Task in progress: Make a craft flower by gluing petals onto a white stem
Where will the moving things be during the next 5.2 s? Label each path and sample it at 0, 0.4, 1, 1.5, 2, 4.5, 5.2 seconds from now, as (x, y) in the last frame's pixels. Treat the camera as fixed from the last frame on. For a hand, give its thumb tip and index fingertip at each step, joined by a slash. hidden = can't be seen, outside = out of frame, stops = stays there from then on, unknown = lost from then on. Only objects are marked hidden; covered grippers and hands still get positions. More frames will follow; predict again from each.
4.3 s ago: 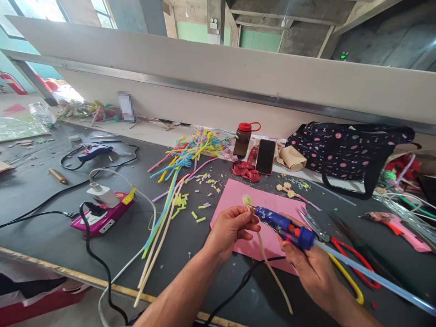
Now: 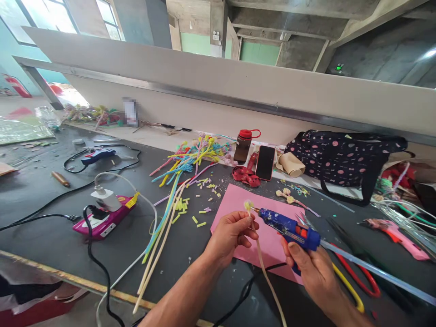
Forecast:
blue hot glue gun: hidden (290, 229) (292, 221) (294, 221) (295, 226) hidden (278, 218)

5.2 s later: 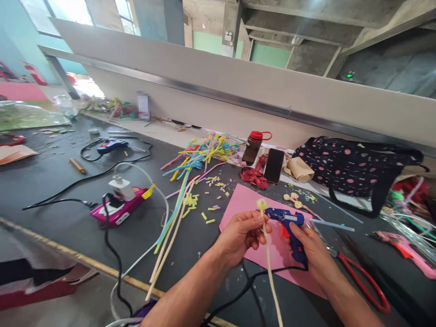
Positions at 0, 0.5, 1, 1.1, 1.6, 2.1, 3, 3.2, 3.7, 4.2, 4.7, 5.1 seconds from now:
blue hot glue gun: (290, 221) hidden hidden hidden (287, 234) stops
white pipe-cleaner stem with flower head: (268, 259) (268, 262) (259, 259) (256, 257) (256, 253) (268, 263) (267, 263) (267, 263) (265, 265) (262, 264) (259, 264) (258, 263)
small yellow-green petal piece: (211, 221) (211, 221) (211, 221) (209, 224) (237, 222) (272, 220) (266, 214) (267, 214) (267, 217) stops
left hand: (266, 218)/(269, 221) (270, 229)/(274, 232) (256, 231)/(267, 234) (254, 231)/(265, 232) (253, 214)/(258, 219) (267, 215)/(267, 223) (267, 214)/(264, 222) (267, 215)/(263, 221) (266, 217)/(263, 222) (265, 217)/(263, 223) (267, 220)/(263, 225) (266, 219)/(265, 227)

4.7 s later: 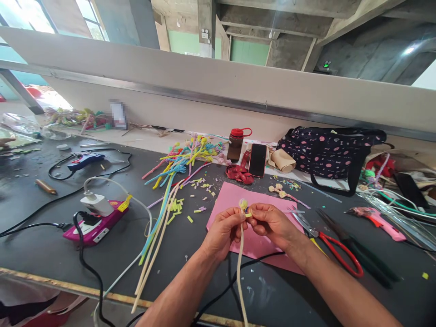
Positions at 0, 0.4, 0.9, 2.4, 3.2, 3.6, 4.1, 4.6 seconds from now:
white pipe-cleaner stem with flower head: (240, 259) (239, 258) (237, 260) (228, 270) (226, 269) (225, 268) (238, 259) (247, 256)
small yellow-green petal piece: (248, 215) (248, 214) (250, 216) (257, 222) (258, 223) (257, 222) hidden hidden
left hand: (246, 215)/(244, 221) (245, 215)/(245, 223) (247, 218)/(246, 224) (252, 226)/(254, 234) (251, 228)/(254, 234) (251, 227)/(254, 234) (248, 214)/(251, 219) (248, 214)/(249, 218)
right hand: (250, 212)/(250, 219) (255, 209)/(250, 206) (256, 214)/(256, 219) (262, 216)/(261, 222) (262, 217)/(261, 223) (262, 216)/(260, 221) (269, 204)/(268, 206) (253, 215)/(255, 217)

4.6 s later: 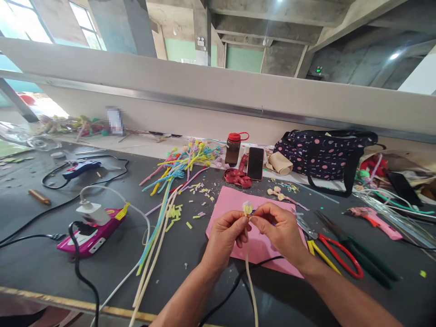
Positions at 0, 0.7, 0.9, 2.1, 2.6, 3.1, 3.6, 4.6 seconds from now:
right hand: (253, 219)/(254, 221) (254, 218)/(255, 221) (256, 217)/(255, 222) (257, 211)/(253, 218) (251, 218)/(255, 223) (250, 218)/(255, 222) (254, 215)/(255, 217) (355, 228)/(361, 245)

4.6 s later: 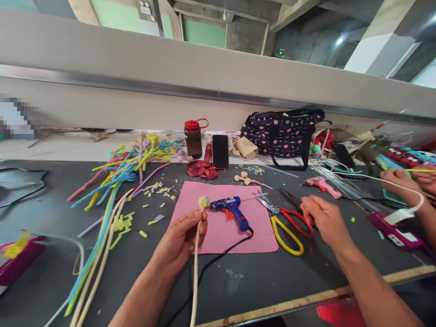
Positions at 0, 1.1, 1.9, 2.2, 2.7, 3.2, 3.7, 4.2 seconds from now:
white pipe-cleaner stem with flower head: (196, 259) (208, 271) (197, 231) (201, 228) stops
scissors with red and yellow handles: (281, 217) (297, 226) (213, 232) (216, 229) stops
left hand: (203, 214)/(206, 218) (204, 226)/(207, 225) (198, 221)/(204, 219) (201, 223)/(206, 221) (201, 223)/(206, 220) (201, 222)/(205, 221) stops
right hand: (304, 201)/(309, 215) (298, 246)/(294, 212) (214, 244)/(212, 213) (213, 244)/(216, 213) (210, 248)/(216, 214) (213, 243)/(217, 212) (217, 237)/(217, 211) (217, 236)/(218, 211)

